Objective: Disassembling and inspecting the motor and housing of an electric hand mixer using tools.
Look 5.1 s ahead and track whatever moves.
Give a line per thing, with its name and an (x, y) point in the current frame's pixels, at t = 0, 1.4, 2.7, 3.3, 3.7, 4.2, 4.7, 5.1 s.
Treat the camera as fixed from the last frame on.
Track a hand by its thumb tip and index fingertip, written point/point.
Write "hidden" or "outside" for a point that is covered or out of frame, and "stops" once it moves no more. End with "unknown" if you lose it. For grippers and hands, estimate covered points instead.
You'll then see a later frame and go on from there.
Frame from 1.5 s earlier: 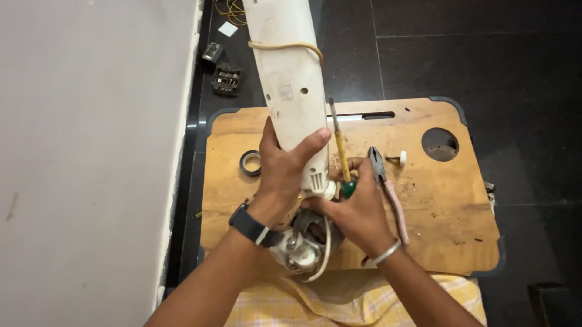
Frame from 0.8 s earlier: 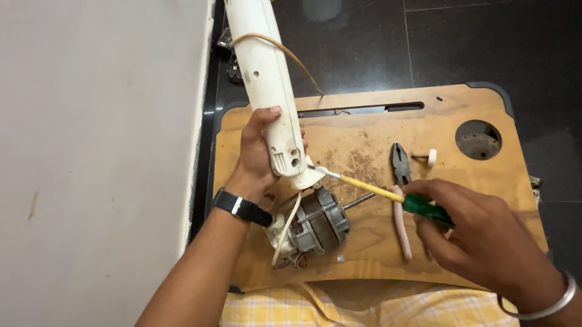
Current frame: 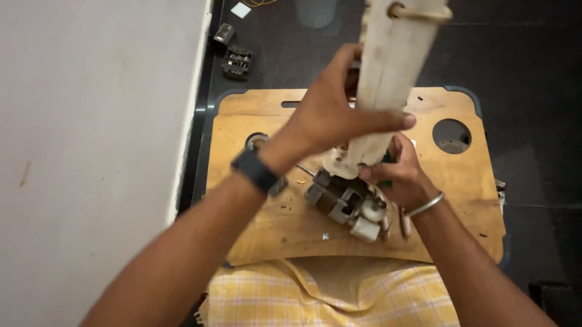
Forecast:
white plastic housing with attached motor: (382, 100) (365, 101) (306, 90) (293, 90) (287, 94) (294, 93) (300, 84) (301, 78)
green-handled screwdriver with yellow shaft: (388, 156) (391, 204) (350, 106) (334, 110) (387, 199) (376, 174) (385, 153) (392, 138)
left hand: (408, 123)/(378, 56) (393, 80)/(363, 34) (313, 149)/(293, 135) (289, 139)/(285, 130) (284, 144)/(282, 133) (286, 140)/(284, 129) (287, 132)/(285, 124) (291, 129)/(286, 123)
right hand: (365, 173)/(356, 135) (405, 239)/(399, 221) (304, 154)/(327, 129) (301, 153)/(320, 129) (405, 227)/(408, 203) (399, 198)/(388, 181) (407, 170)/(404, 154) (430, 146)/(422, 138)

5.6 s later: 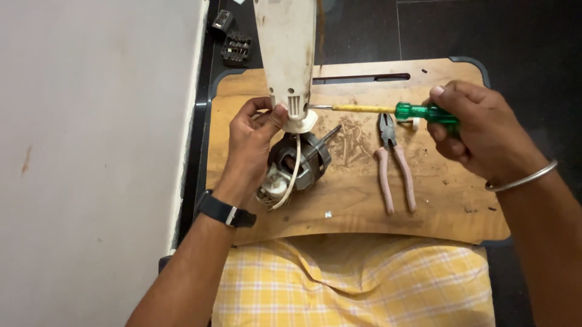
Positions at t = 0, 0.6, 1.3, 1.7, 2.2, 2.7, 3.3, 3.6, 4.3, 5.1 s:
right hand: (440, 92)/(433, 114) (454, 92)/(441, 97) (439, 98)/(436, 120) (452, 78)/(437, 100) (431, 108)/(430, 94) (441, 88)/(424, 91) (424, 112)/(423, 115) (429, 100)/(420, 105) (431, 119)/(422, 123) (414, 129)/(413, 120)

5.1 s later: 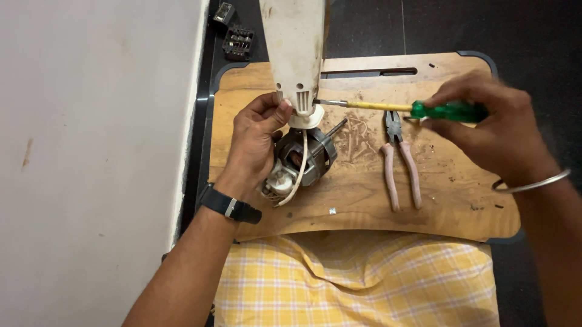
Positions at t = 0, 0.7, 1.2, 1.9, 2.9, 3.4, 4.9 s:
white plastic housing with attached motor: (295, 54) (294, 53) (295, 51) (298, 53) (300, 51) (301, 50) (309, 55)
green-handled screwdriver with yellow shaft: (400, 107) (395, 114) (394, 111) (395, 119) (396, 116) (406, 109) (385, 127)
left hand: (288, 104)/(287, 101) (287, 102)/(285, 102) (287, 102)/(286, 97) (288, 102)/(289, 98) (289, 102)/(292, 98) (299, 104)/(295, 96) (306, 111)/(302, 103)
right hand: (427, 124)/(426, 115) (410, 126)/(423, 100) (417, 118)/(433, 106) (418, 139)/(418, 119) (411, 133)/(423, 108) (423, 117)/(439, 107) (391, 163)/(400, 146)

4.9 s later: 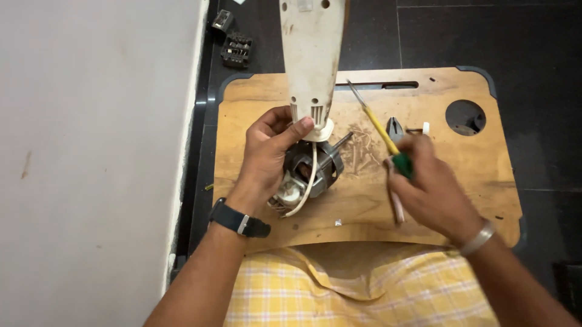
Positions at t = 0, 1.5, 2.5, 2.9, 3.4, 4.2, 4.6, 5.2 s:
white plastic housing with attached motor: (311, 65) (311, 67) (311, 63) (310, 64) (310, 64) (313, 65) (310, 63) (295, 59)
green-handled screwdriver with yellow shaft: (386, 137) (400, 144) (410, 132) (412, 129) (409, 136) (441, 122) (372, 165) (355, 173)
right hand: (391, 172)/(400, 156) (436, 163)/(426, 148) (438, 158)/(442, 131) (439, 141)/(459, 125) (428, 150)/(442, 130) (432, 146)/(437, 148) (378, 176)/(393, 170) (399, 177)/(420, 175)

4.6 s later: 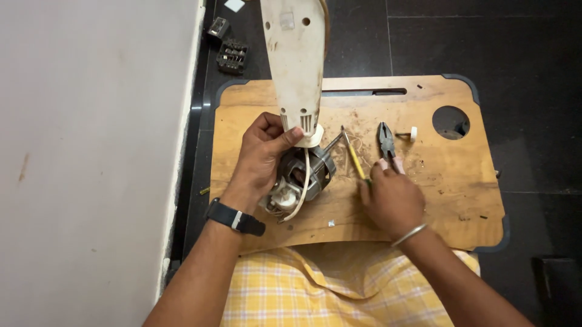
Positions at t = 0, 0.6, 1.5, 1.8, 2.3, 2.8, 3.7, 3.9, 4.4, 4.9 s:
white plastic housing with attached motor: (298, 74) (284, 71) (407, 89) (414, 102) (417, 109) (419, 110) (406, 112) (402, 111) (343, 106) (264, 94)
green-handled screwdriver with yellow shaft: (359, 170) (344, 178) stops
pink-handled pliers: (391, 162) (390, 165) (401, 171) (413, 173) (420, 170) (426, 169) (412, 195) (425, 178) stops
left hand: (300, 130)/(290, 123) (299, 127)/(285, 126) (395, 143)/(356, 116) (393, 149)/(373, 120) (388, 148)/(369, 117) (384, 144)/(372, 114) (379, 170)/(367, 121) (375, 172)/(360, 126) (323, 168)/(303, 143) (275, 144)/(265, 130)
right hand: (365, 180)/(379, 174) (386, 181)/(406, 179) (405, 206)/(410, 188) (420, 196)/(429, 188) (431, 195)/(434, 205) (435, 186)/(426, 186) (413, 215)/(427, 191) (392, 179)/(389, 167) (342, 161)/(336, 150) (289, 150)/(295, 130)

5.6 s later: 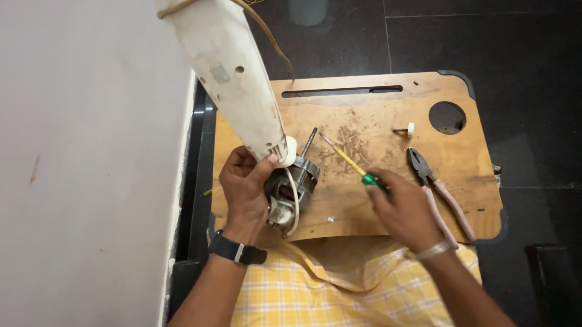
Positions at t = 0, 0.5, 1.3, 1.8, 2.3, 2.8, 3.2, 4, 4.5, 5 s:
white plastic housing with attached motor: (251, 109) (258, 102) (264, 104) (273, 107) (265, 101) (272, 104) (270, 105) (275, 105) (282, 108) (286, 107)
green-handled screwdriver with yellow shaft: (358, 170) (360, 177) (363, 163) (375, 153) (370, 148) (373, 156) (372, 159) (373, 157) (373, 147) (372, 189)
left hand: (273, 157)/(261, 147) (274, 156)/(263, 144) (275, 156)/(266, 140) (281, 159)/(271, 145) (277, 155)/(267, 142) (282, 158)/(271, 144) (281, 157)/(271, 144) (284, 158)/(274, 144) (289, 158)/(277, 146) (292, 158)/(281, 145)
right hand: (368, 187)/(370, 175) (387, 198)/(379, 180) (391, 182)/(382, 164) (414, 151)/(402, 149) (402, 160)/(400, 146) (396, 167)/(396, 158) (401, 170)/(398, 171) (389, 172)/(400, 149) (392, 161)/(399, 153) (385, 215)/(368, 211)

